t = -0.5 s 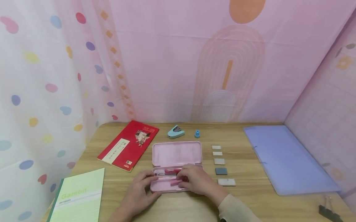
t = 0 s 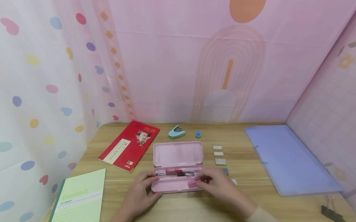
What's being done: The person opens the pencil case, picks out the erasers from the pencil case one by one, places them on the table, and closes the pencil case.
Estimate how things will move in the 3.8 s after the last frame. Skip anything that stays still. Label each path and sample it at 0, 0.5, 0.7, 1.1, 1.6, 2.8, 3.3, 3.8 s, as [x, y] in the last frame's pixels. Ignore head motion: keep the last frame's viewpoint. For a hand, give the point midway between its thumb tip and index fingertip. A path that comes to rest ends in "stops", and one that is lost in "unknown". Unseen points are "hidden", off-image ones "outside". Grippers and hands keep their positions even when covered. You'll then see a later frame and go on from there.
pink eraser: [193, 183] [228, 198] [230, 198] [227, 193] stops
pink pencil case: [178, 166] [178, 166] [178, 166] [178, 166] [178, 166] [178, 166] [179, 167] [179, 177]
left hand: [154, 184] [154, 184] [154, 184] [154, 184] [154, 184] [147, 150] [149, 153] [150, 166]
right hand: [186, 182] [220, 196] [220, 197] [218, 193] [218, 193] [195, 153] [192, 153] [194, 161]

